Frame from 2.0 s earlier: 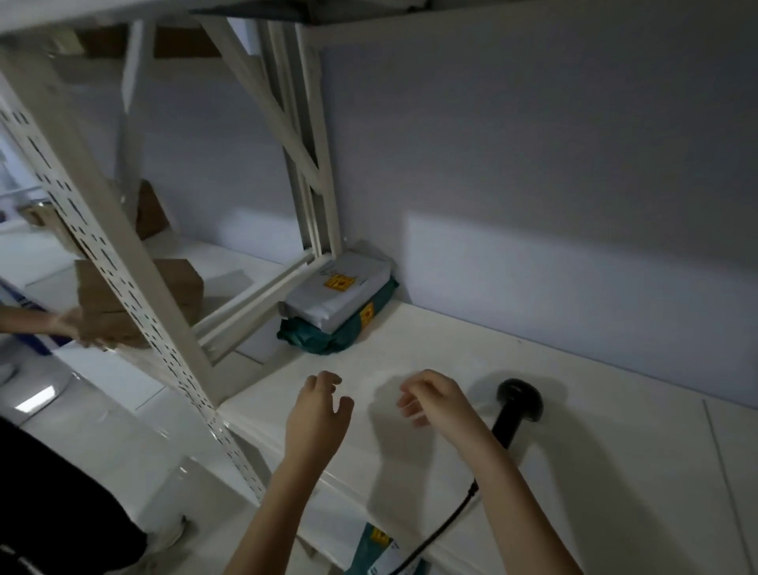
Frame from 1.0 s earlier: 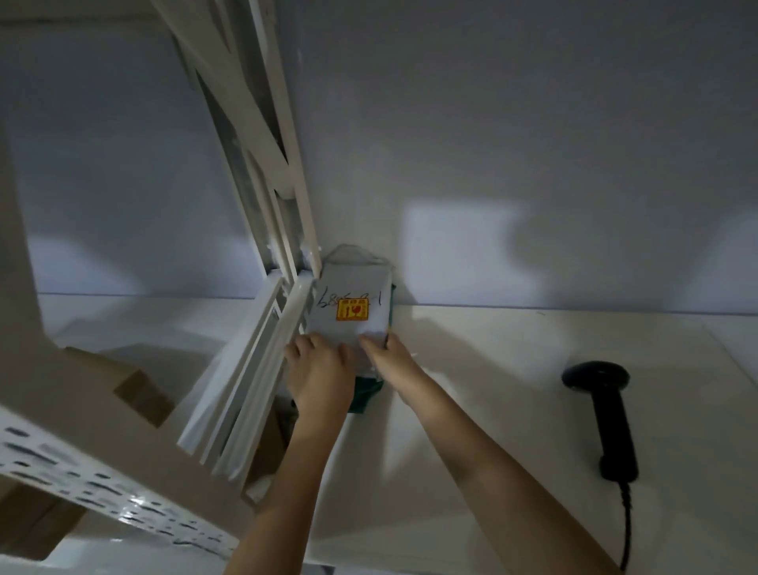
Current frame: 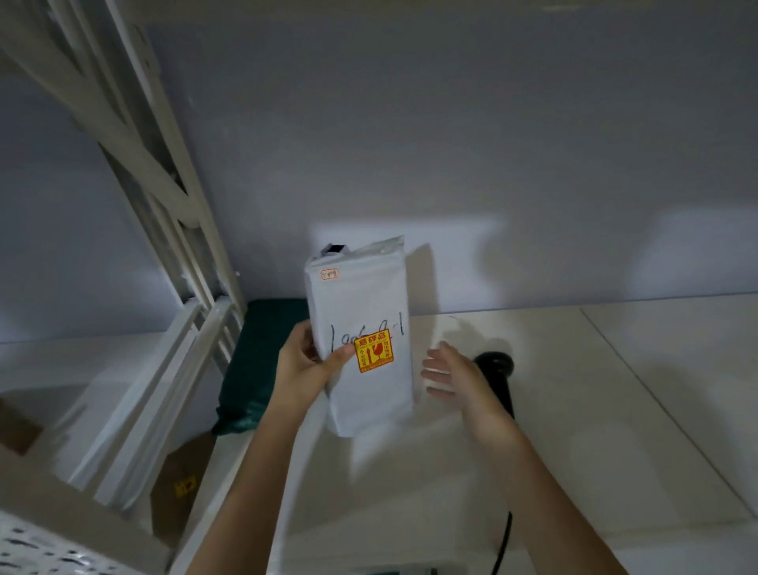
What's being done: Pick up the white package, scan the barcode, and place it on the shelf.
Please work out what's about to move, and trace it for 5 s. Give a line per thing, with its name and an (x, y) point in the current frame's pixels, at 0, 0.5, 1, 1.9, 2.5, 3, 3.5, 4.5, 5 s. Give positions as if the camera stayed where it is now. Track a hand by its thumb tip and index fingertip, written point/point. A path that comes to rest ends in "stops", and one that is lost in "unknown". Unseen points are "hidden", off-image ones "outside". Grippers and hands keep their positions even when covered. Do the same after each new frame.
white plastic package: (361, 338) (421, 387) (400, 365) (410, 362) (408, 368) (410, 368) (401, 385) (665, 346) outside
black barcode scanner: (499, 385) (499, 385) (499, 385) (500, 396) (452, 367) (456, 366) (501, 404) (505, 411) (505, 411)
left hand: (352, 348)/(328, 324) (371, 383)/(373, 344) (336, 357)/(340, 359) (395, 382)/(388, 369) (397, 386)/(392, 363) (396, 390)/(392, 366) (380, 397)/(381, 388) (743, 342)/(701, 332) unknown
right hand: (436, 344)/(422, 355) (425, 322)/(428, 360) (433, 350)/(422, 346) (483, 393)/(485, 403) (470, 395)/(474, 390) (470, 394)/(475, 390) (485, 383)/(498, 388) outside unknown

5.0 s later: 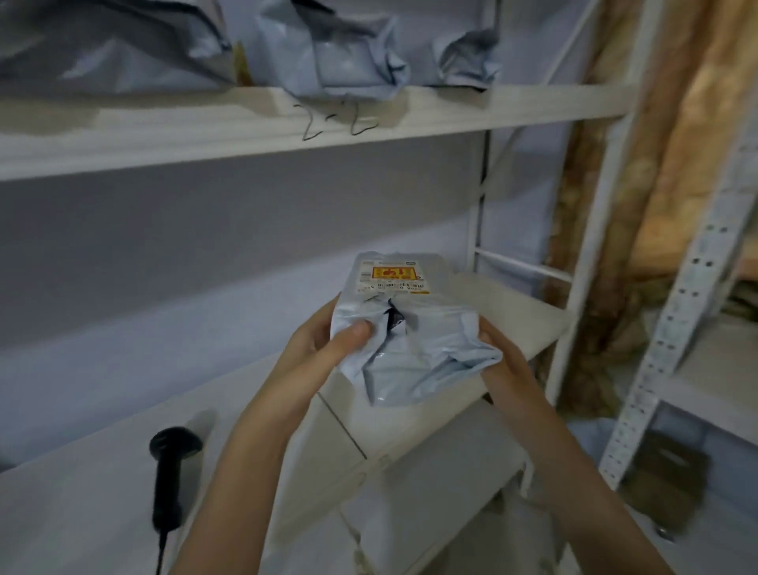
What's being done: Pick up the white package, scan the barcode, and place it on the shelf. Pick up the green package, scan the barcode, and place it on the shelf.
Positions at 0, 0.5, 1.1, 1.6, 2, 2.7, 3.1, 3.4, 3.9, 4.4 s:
white plastic package: (390, 332) (595, 274) (632, 100) (530, 85) (479, 91) (447, 98) (462, 89) (462, 89) hidden hidden

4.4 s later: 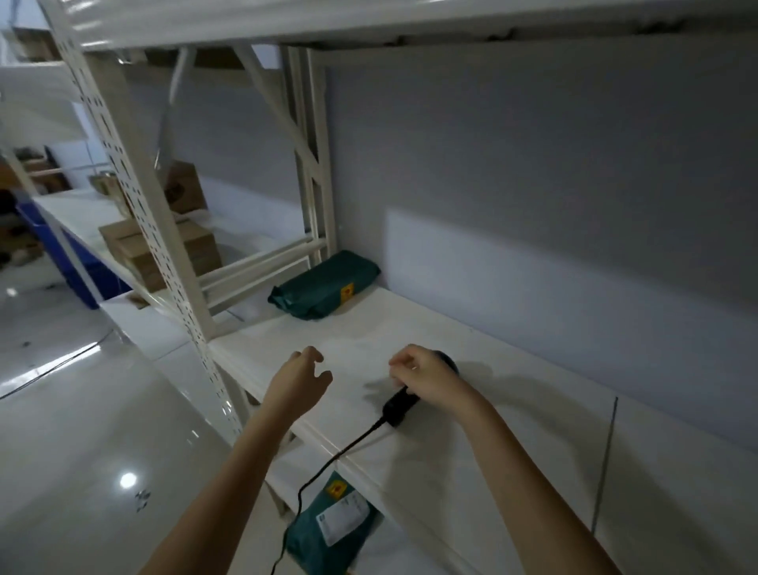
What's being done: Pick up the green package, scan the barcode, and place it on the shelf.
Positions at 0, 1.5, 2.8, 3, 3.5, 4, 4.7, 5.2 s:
green plastic package: (326, 285) (333, 283) (351, 295) (362, 306) (381, 302) (386, 300) (392, 303) (391, 306)
black barcode scanner: (411, 394) (411, 394) (411, 394) (411, 394) (411, 394) (420, 385) (369, 276) (376, 278)
left hand: (328, 368)/(319, 355) (317, 309)/(310, 275) (337, 267)/(335, 254) (333, 273)/(340, 258) (347, 288)/(350, 287) (354, 286)/(358, 286) (370, 297)/(370, 293) (369, 299)/(368, 295)
right hand: (390, 367)/(388, 367) (324, 291)/(324, 295) (365, 286)/(395, 285) (361, 290)/(372, 296) (421, 316)/(431, 324) (417, 377)/(418, 385) (361, 291)/(358, 295) (367, 288)/(367, 293)

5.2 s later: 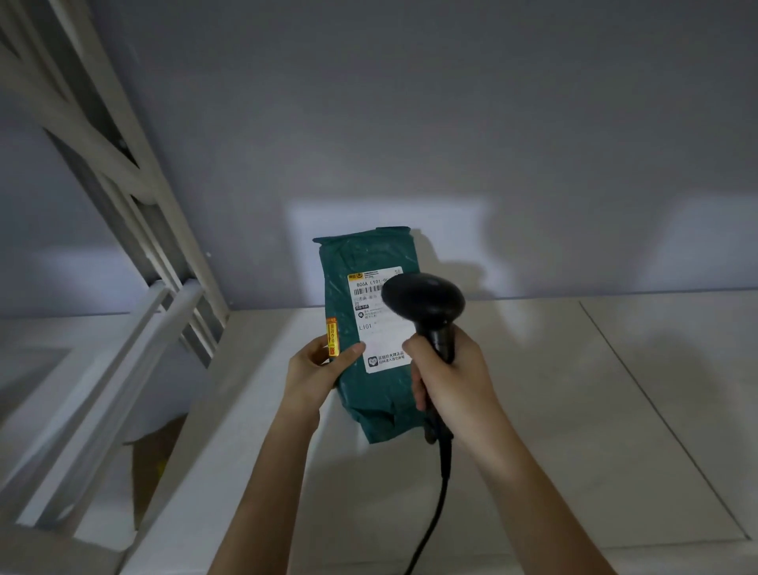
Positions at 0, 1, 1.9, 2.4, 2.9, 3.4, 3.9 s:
green plastic package: (373, 332) (398, 370) outside hidden hidden hidden hidden
black barcode scanner: (430, 326) (457, 356) (460, 386) (460, 386) hidden hidden hidden
left hand: (361, 344)/(350, 338) (354, 358)/(337, 374) outside unknown
right hand: (407, 344)/(417, 352) (456, 357)/(461, 347) outside unknown

